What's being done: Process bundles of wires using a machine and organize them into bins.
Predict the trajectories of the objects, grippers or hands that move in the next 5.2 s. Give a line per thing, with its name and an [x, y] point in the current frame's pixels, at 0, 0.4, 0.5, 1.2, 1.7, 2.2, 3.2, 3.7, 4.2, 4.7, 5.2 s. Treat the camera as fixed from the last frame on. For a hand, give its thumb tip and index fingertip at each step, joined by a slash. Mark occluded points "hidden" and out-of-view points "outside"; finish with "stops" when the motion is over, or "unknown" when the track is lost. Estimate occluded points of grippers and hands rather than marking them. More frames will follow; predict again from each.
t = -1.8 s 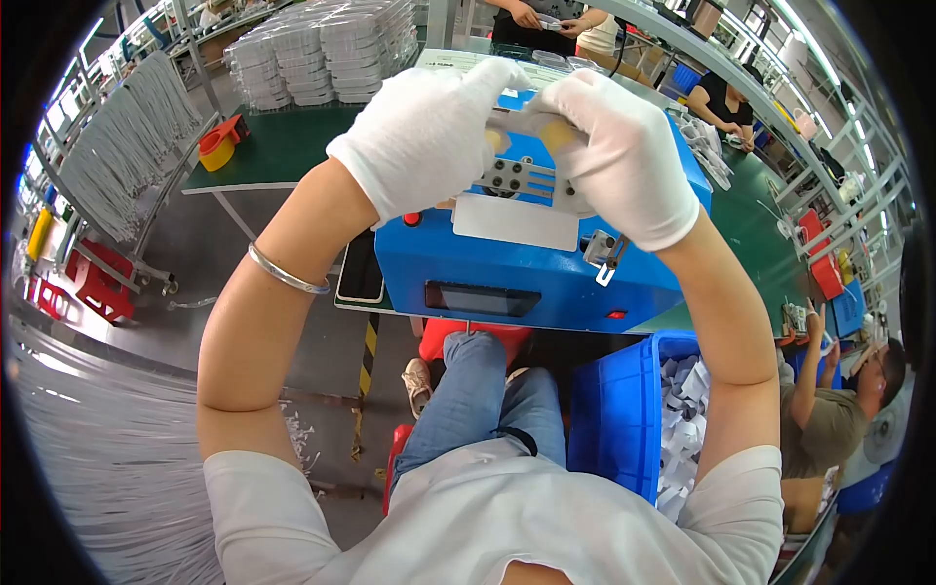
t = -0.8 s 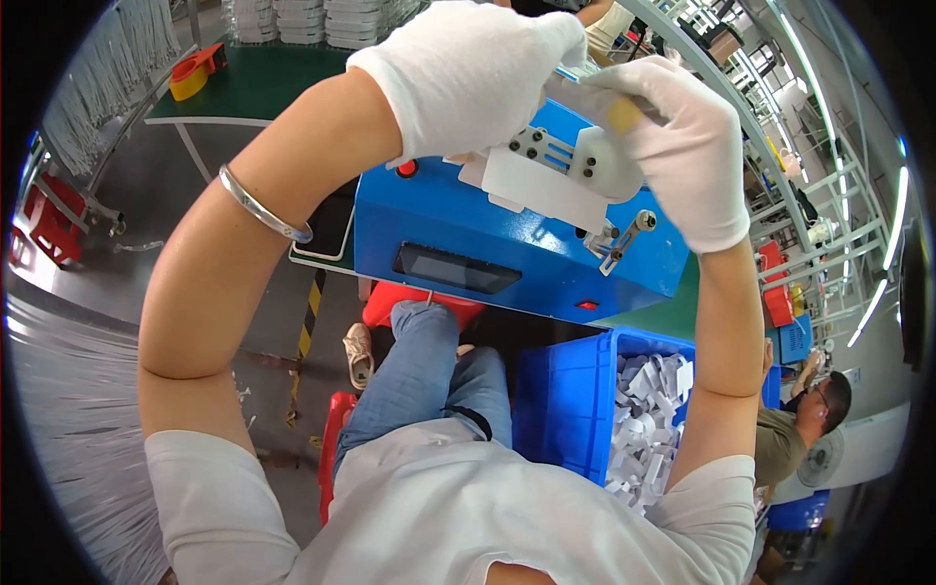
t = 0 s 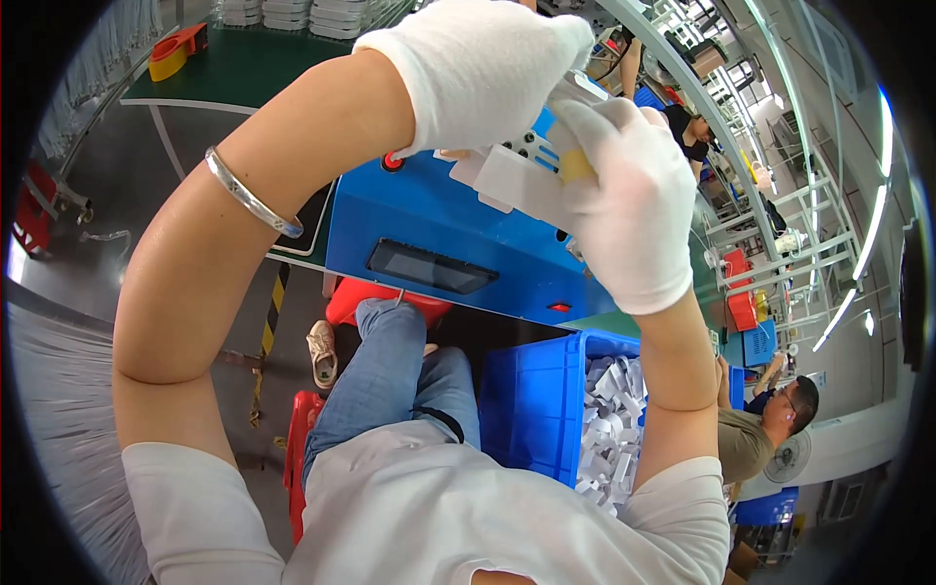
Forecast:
coiled white cable in paper sleeve: [538, 149] [530, 150] [535, 151] [561, 146] [558, 146] [559, 149] [551, 149] [555, 147] [567, 141] [630, 196] [709, 316]
left hand: [538, 83]/[537, 62] [539, 87]/[537, 63] [541, 89]/[540, 63] [520, 82]/[549, 57] [522, 86]/[550, 56] [531, 86]/[536, 60] [539, 83]/[543, 61] [523, 81]/[541, 56] [426, 102]/[458, 57] [544, 301]/[529, 167] [430, 362]/[405, 284]
right hand: [586, 156]/[566, 98] [576, 149]/[565, 94] [580, 148]/[570, 94] [621, 104]/[604, 77] [609, 109]/[586, 75] [605, 99]/[594, 79] [603, 120]/[593, 88] [574, 93]/[568, 96] [604, 110]/[561, 101] [645, 147]/[625, 110] [643, 340]/[642, 340]

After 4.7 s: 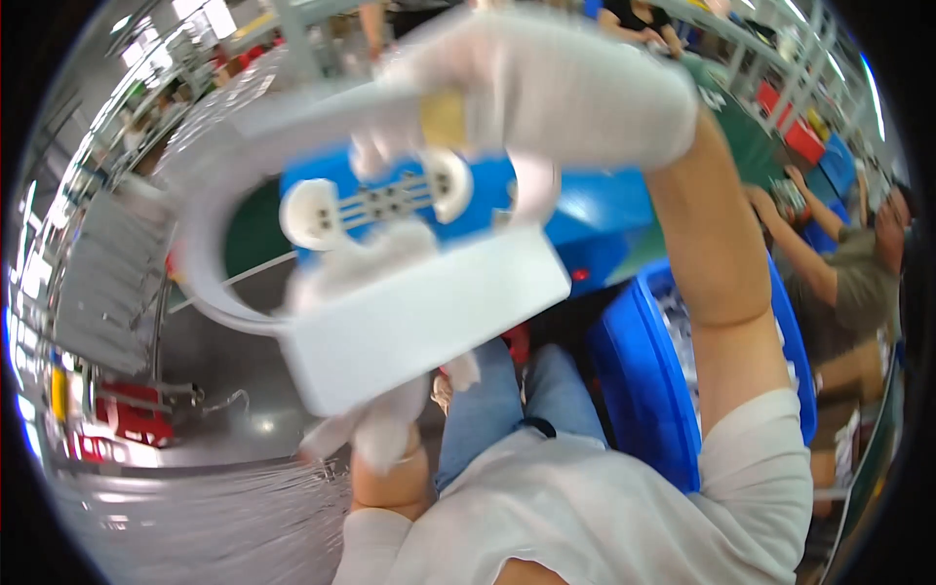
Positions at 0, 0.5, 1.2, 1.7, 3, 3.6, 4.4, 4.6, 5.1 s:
coiled white cable in paper sleeve: [373, 234] [709, 192] [709, 192] hidden hidden hidden hidden hidden hidden
white paper cable sleeve: hidden hidden [670, 282] [394, 187] [366, 197] stops
white cable: hidden hidden hidden hidden hidden [113, 516] [224, 442] [332, 335] [438, 419]
left hand: [330, 370]/[347, 248] [433, 397]/[410, 340] [551, 303]/[550, 283] [307, 203]/[300, 177] [112, 494]/[119, 514] [108, 502]/[114, 508] [403, 443]/[420, 416] [606, 411]/[593, 391] [222, 479]/[250, 480]
right hand: [429, 132]/[394, 121] [706, 239]/[706, 239] [705, 257]/[707, 247] [531, 133]/[503, 99] [545, 170]/[500, 116] [566, 231]/[508, 192] [340, 463]/[300, 365] [401, 417]/[383, 365] [704, 247]/[660, 233]

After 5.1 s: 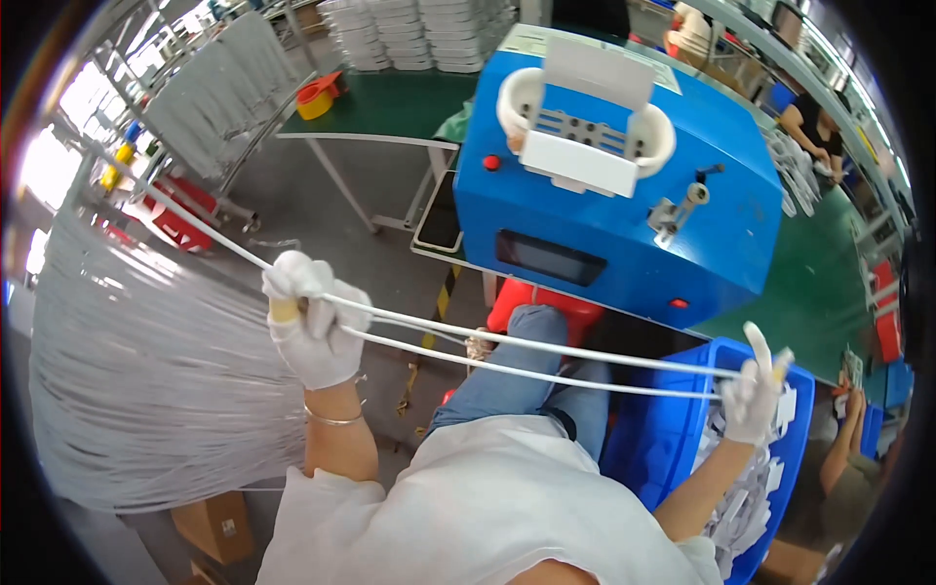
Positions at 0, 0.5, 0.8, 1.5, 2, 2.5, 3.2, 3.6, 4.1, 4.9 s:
white cable: [526, 345] [595, 286] [547, 415] [607, 367] [649, 387] [693, 429] [658, 364] [683, 214] [583, 196] [560, 154]
left hand: [280, 273]/[310, 292] [499, 225]/[524, 242] [471, 136]/[484, 147] [510, 129]/[502, 128] [454, 191]/[443, 157] [548, 315]/[552, 299] [552, 386]/[562, 373] [567, 389]/[581, 381] [550, 349]/[587, 330] [625, 57]/[643, 68]
right hand: [787, 356]/[760, 322] [676, 320]/[666, 326] [750, 323]/[740, 334] [798, 283]/[789, 291] [802, 226]/[796, 226] [810, 269]/[803, 278] [744, 240]/[737, 262] [754, 248]/[742, 272] [750, 217]/[745, 213] [656, 30]/[647, 9]

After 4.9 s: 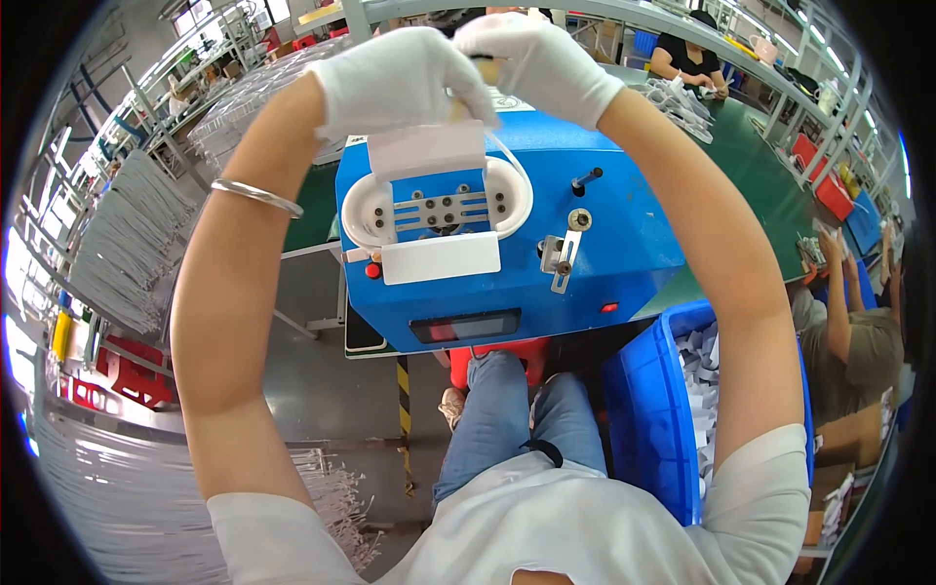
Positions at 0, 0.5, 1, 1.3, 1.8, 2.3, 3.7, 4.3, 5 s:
white paper cable sleeve: [434, 205] [435, 210] [443, 209] [446, 214] [451, 209] [453, 211] [741, 233] stops
white cable: [446, 212] [416, 218] [424, 221] [421, 228] [419, 230] [419, 232] [752, 258] stops
left hand: [454, 114]/[476, 115] [352, 173]/[362, 163] [408, 174]/[405, 162] [417, 187]/[413, 135] [416, 172]/[411, 133] [408, 176]/[409, 154] [446, 375]/[418, 307] [498, 365]/[482, 321] [510, 386]/[511, 365]
right hand: [478, 66]/[463, 47] [490, 181]/[474, 160] [462, 142]/[454, 138] [463, 156]/[446, 148] [465, 147]/[450, 141] [434, 163]/[450, 155] [741, 268]/[749, 268] [747, 405]/[757, 390] [751, 339]/[759, 328]

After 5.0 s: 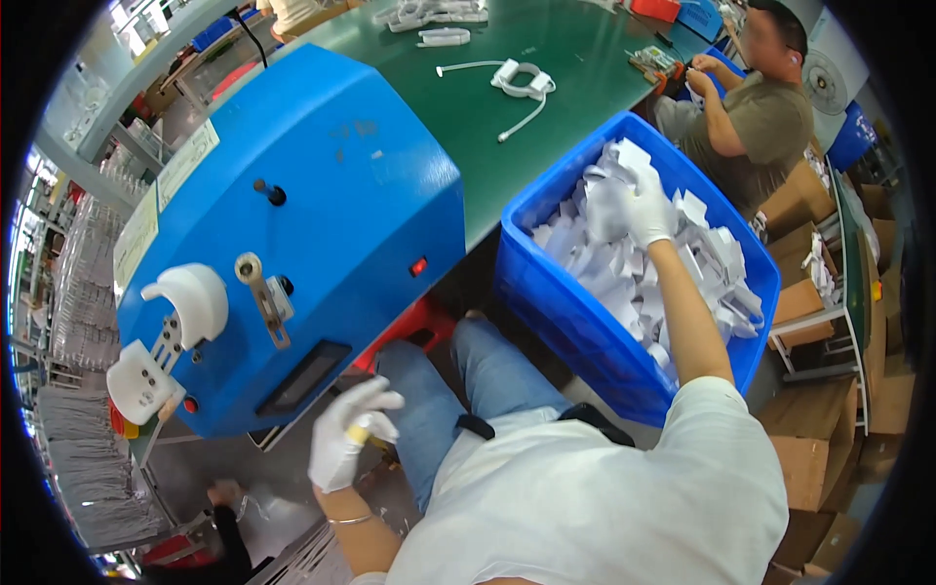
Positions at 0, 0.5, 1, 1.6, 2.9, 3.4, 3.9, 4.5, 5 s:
white paper cable sleeve: [522, 79] [518, 70] [494, 83] [513, 332] [495, 349] [834, 228] hidden hidden hidden
white cable: [522, 85] [526, 86] [507, 95] [515, 325] [464, 332] [435, 379] [443, 410] [454, 451] [452, 445]
left hand: [373, 416]/[377, 382] [400, 391]/[438, 381] [401, 382]/[439, 372] [514, 299]/[502, 285] [424, 351]/[406, 308] [400, 367]/[405, 354] [396, 405]/[399, 404] [417, 501]/[418, 488] [445, 446]/[449, 436]
right hand: [626, 185]/[628, 169] [515, 118]/[528, 87] [507, 111]/[506, 113] [468, 407]/[467, 380] [510, 354]/[509, 354] [787, 298]/[778, 300] [691, 294]/[679, 297] [542, 307]/[506, 308] [466, 359]/[447, 390]

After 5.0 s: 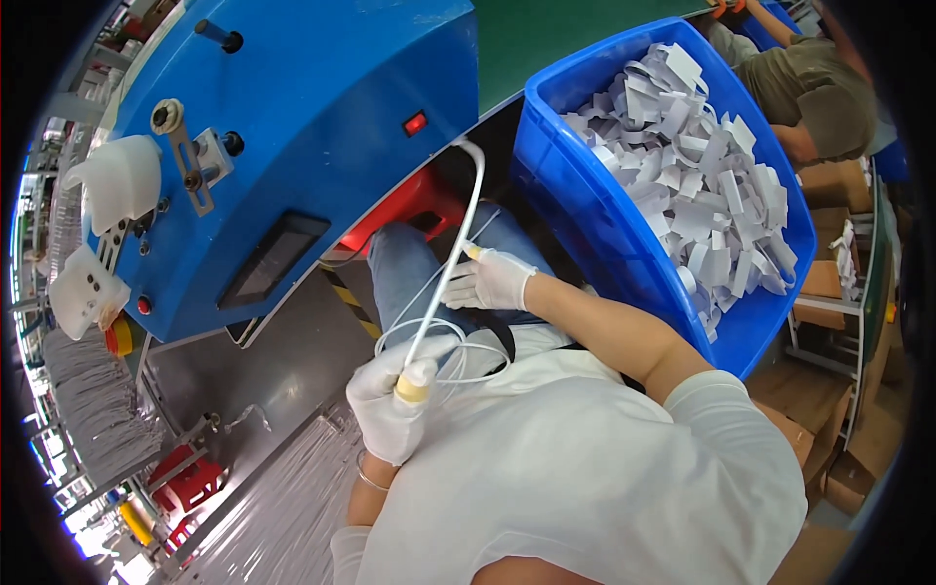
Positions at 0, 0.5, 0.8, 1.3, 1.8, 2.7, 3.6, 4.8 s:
white cable: [431, 348] [434, 357] [552, 386] [551, 355] [402, 494] [310, 475] [308, 454] [340, 458]
white paper cable sleeve: hidden hidden hidden hidden outside [85, 248] [99, 235] [100, 231]
left hand: [420, 350]/[429, 336] [247, 379]/[233, 358] [155, 503]/[144, 500] [223, 511]/[186, 484] [243, 474]/[249, 362] [69, 299]/[54, 279] [156, 288]/[169, 254] [112, 346]/[118, 340]
right hand: [463, 244]/[439, 278] [677, 198]/[666, 268] [779, 178]/[760, 166] [718, 136]/[721, 138] outside/[588, 35] [94, 143]/[105, 98] [62, 176]/[83, 159] [376, 96]/[422, 106]

